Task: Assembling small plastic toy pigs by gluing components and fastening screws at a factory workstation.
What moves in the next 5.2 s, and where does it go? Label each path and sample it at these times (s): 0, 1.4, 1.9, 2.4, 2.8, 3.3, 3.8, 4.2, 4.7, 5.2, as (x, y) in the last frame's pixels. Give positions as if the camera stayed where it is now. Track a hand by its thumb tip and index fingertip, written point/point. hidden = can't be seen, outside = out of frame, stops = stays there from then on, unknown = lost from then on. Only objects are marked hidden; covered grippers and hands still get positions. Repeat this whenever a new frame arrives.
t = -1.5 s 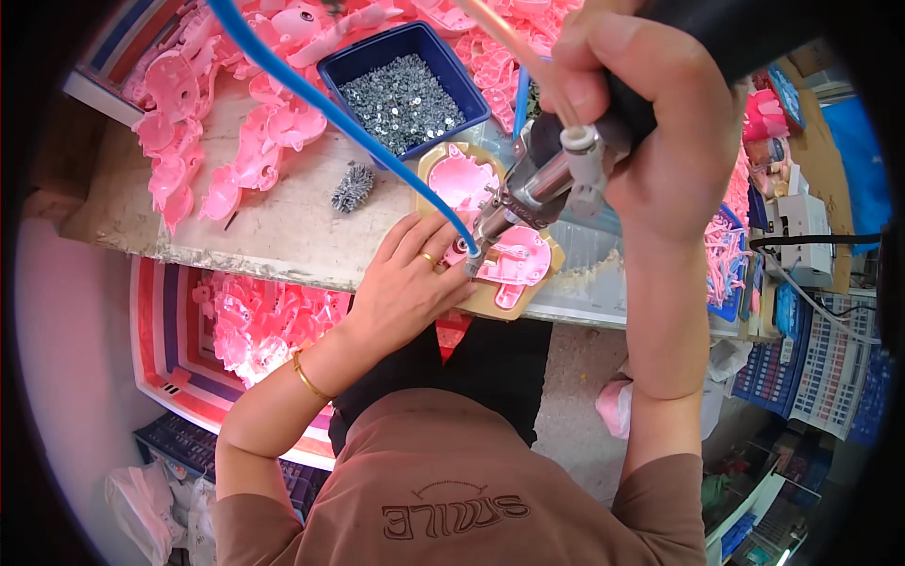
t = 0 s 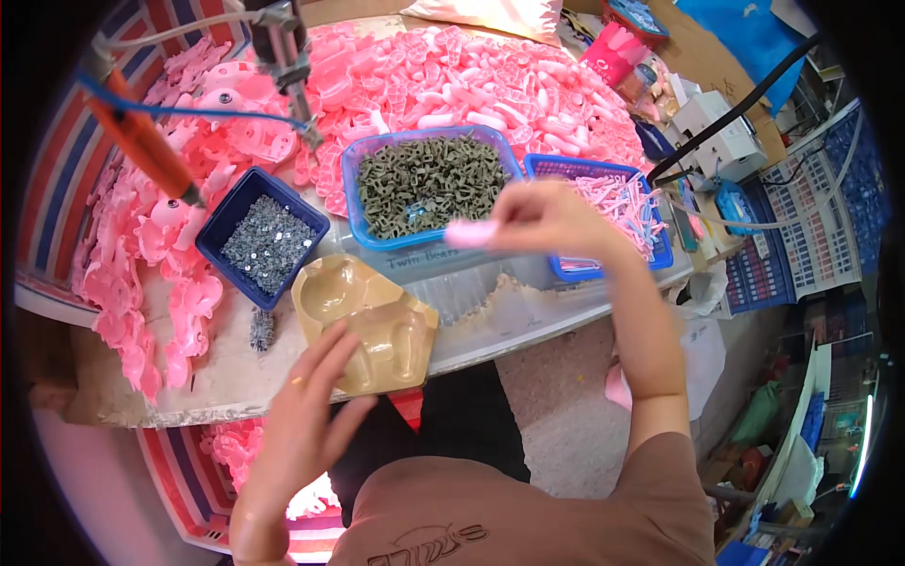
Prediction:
pink toy leg piece: (471, 233) (405, 336) (407, 365) stops
pink toy leg piece: hidden (405, 290) (365, 361) (368, 356) (357, 369) stops
pink toy body shell: (130, 347) (130, 347) (130, 347) (134, 350) (157, 334) (348, 284) (365, 330) (374, 328) stops
left hand: (361, 403)/(347, 340) (412, 379)/(414, 353) (291, 391)/(287, 377) (139, 358)/(129, 353) (130, 392)/(134, 357) (314, 368)/(258, 293) (382, 374)/(348, 305) (389, 358)/(370, 304) (384, 357)/(375, 308) (385, 361)/(372, 319)
right hand: (483, 239)/(506, 240) (409, 276)/(401, 253) (360, 348)/(355, 320) (375, 344)/(373, 334) (349, 337)/(332, 302) (408, 323)/(402, 310) (429, 350)/(406, 311) (425, 349)/(404, 306) (423, 347)/(401, 300) (404, 223)/(411, 210)

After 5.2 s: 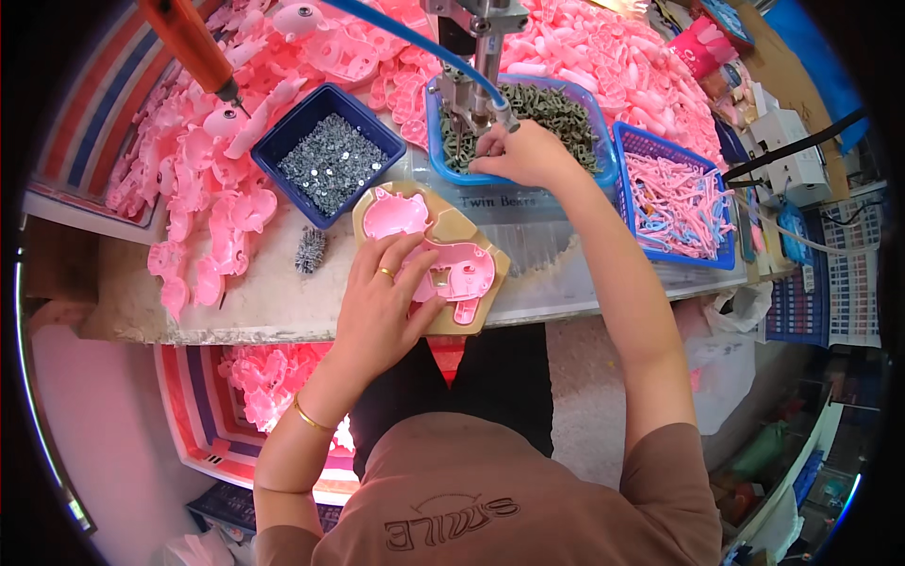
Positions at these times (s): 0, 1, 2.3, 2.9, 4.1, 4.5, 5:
small olive-grey plastic clip: hidden (448, 221) (452, 260) (452, 263) (419, 268) stops
thin blue plastic lever: hidden hidden (487, 254) (477, 256) (435, 266) stops
left hand: (438, 302)/(433, 255) (458, 254)/(447, 215) (441, 237)/(443, 249) (433, 246)/(436, 253) (411, 309)/(413, 279) stops
right hand: (478, 165)/(486, 155) (466, 224)/(463, 219) (490, 270)/(502, 261) (485, 268)/(495, 269) (434, 276)/(432, 261) (464, 280)/(468, 268) (465, 277)/(468, 263)

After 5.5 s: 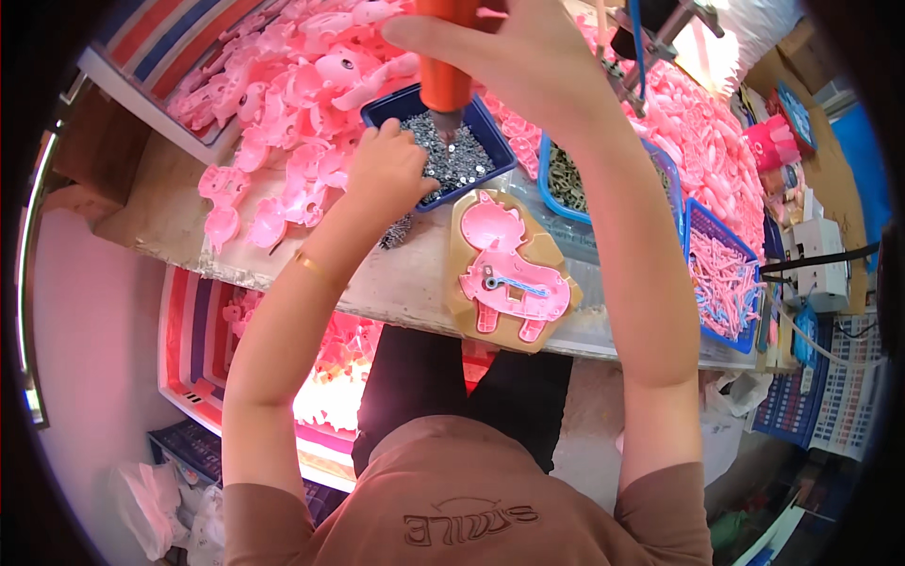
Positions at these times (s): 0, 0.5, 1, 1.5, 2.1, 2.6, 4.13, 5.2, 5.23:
black pneumatic glue dispenser with blue hose: (653, 31) (653, 31) (653, 31) (653, 31) (653, 31) hidden (595, 194) outside outside
orange electric screwdriver: (447, 50) (529, 49) (576, 102) (639, 166) (629, 181) (610, 136) outside stops
left hand: (426, 176)/(417, 163) (448, 182)/(445, 175) (511, 266)/(498, 252) (514, 307)/(524, 276) (513, 308)/(517, 288) (506, 312)/(516, 284) (503, 323)/(513, 286) (290, 362)/(285, 307) (311, 363)/(310, 310)
right hand: outside (472, 75)/(481, 45) (514, 141)/(506, 112) (559, 218)/(565, 182) (558, 228)/(569, 200) (557, 205)/(564, 166) (600, 92)/(597, 29) (687, 160)/(695, 165) (688, 160)/(695, 166)

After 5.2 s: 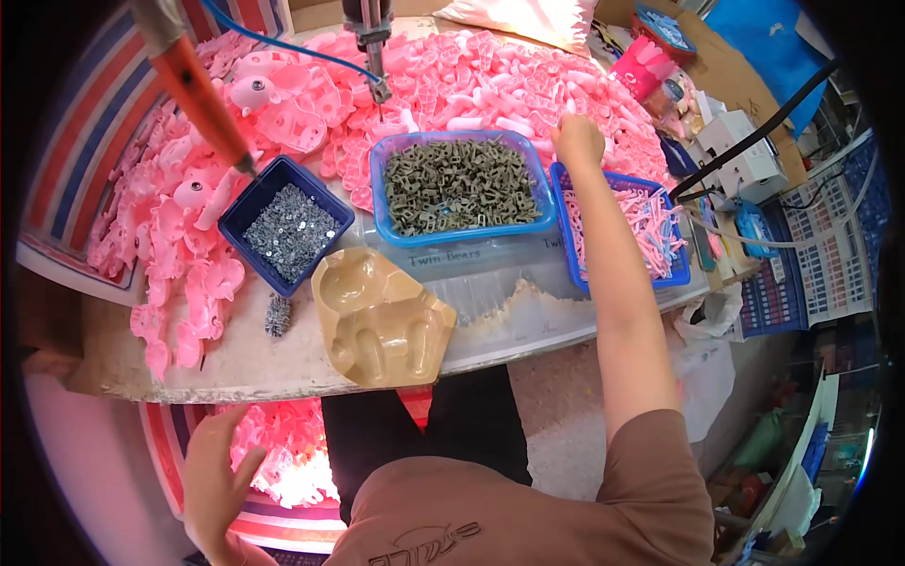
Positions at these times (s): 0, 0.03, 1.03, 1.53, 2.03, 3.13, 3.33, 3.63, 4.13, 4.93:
pink toy leg piece: hidden hidden (399, 347) (409, 345) (415, 347) (418, 335) (419, 360) stops
pink toy leg piece: hidden hidden hidden hidden hidden (420, 271) (394, 317) (377, 351) (382, 354) (376, 366)
pink toy body shell: (206, 300) (206, 300) (206, 300) (206, 300) (206, 300) (206, 300) (206, 300) (206, 300) (217, 291) (378, 273)
left hand: (240, 456)/(218, 413) (255, 452)/(237, 410) (396, 375)/(401, 344) (401, 379)/(410, 351) (406, 382)/(415, 354) (423, 381)/(428, 350) (420, 414)/(430, 394) (382, 419)/(387, 404) (224, 333)/(206, 316) (360, 355)/(330, 291)
right hand: (550, 125)/(561, 126) (551, 125)/(562, 127) (602, 156)/(600, 144) (594, 161)/(601, 157) (600, 130)/(603, 124) (416, 259)/(418, 242) (389, 304)/(393, 288) (374, 340)/(369, 317) (392, 337)/(388, 323) (413, 327)/(397, 311)

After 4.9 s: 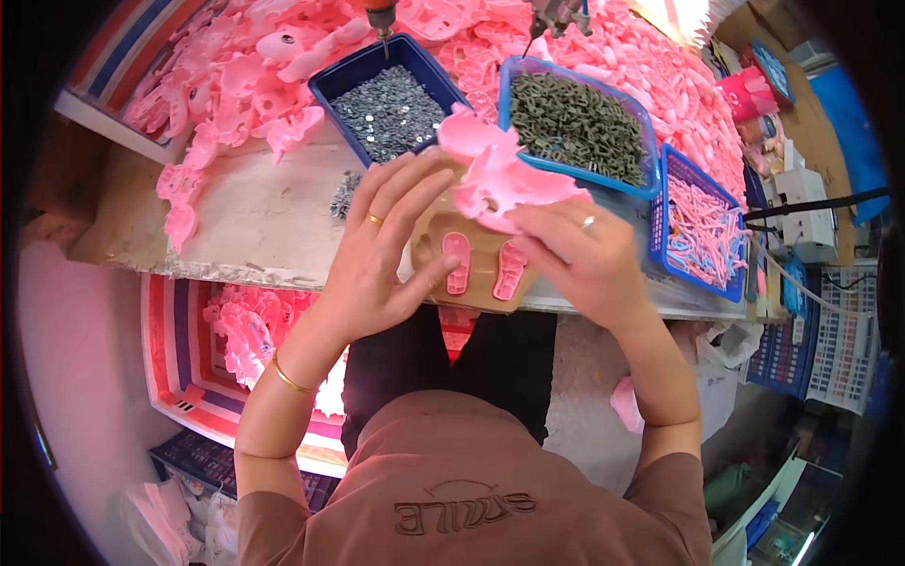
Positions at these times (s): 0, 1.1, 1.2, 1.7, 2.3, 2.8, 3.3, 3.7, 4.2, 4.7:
pink toy body shell: (502, 177) (486, 237) (487, 237) (487, 237) (470, 227) stops
small olive-grey plastic clip: hidden hidden hidden hidden hidden (496, 234) (499, 240) (497, 246) (518, 252) (517, 260)
thin pink plastic lever: hidden hidden hidden hidden hidden hidden hidden (719, 205) (543, 247) (538, 263)
left hand: (452, 258)/(454, 176) (489, 277)/(491, 213) (489, 276)/(492, 214) (488, 277)/(487, 216) (514, 240)/(513, 209) (484, 217)/(489, 220) (489, 226)/(497, 227) (489, 230)/(497, 228) (514, 226)/(517, 235) (508, 230)/(511, 239)
right hand: (520, 245)/(514, 222) (517, 280)/(521, 222) (517, 279)/(522, 224) (538, 149)/(547, 143) (529, 231)/(523, 226) (687, 229)/(688, 224) (689, 222)/(694, 222) (716, 203)/(717, 197) (567, 246)/(588, 243) (557, 262)/(564, 250)

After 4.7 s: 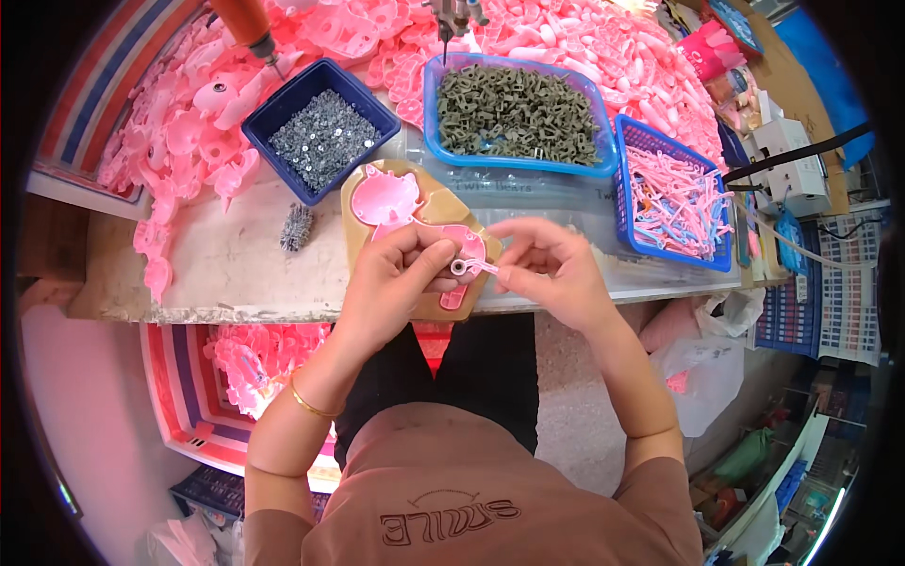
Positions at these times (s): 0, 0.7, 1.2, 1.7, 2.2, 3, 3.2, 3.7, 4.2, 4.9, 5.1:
small olive-grey plastic clip: (460, 266) (412, 248) (399, 251) (398, 252) (405, 252) hidden hidden hidden hidden hidden (409, 254)
thin pink plastic lever: (482, 266) (416, 252) (400, 257) (400, 258) (411, 256) (427, 253) stops
left hand: (444, 238)/(452, 246) (347, 233)/(352, 222) (368, 252)/(373, 239) (374, 257)/(378, 243) (393, 286)/(401, 264) stops
right hand: (502, 262)/(510, 247) (424, 260)/(422, 246) (414, 261)/(418, 247) (413, 261)/(414, 248) (423, 262)/(424, 250) (455, 262)/(462, 253) (451, 264)/(457, 256) (452, 266)/(458, 257) (451, 263)/(458, 256) (451, 259)/(452, 249) (450, 256)/(452, 247)

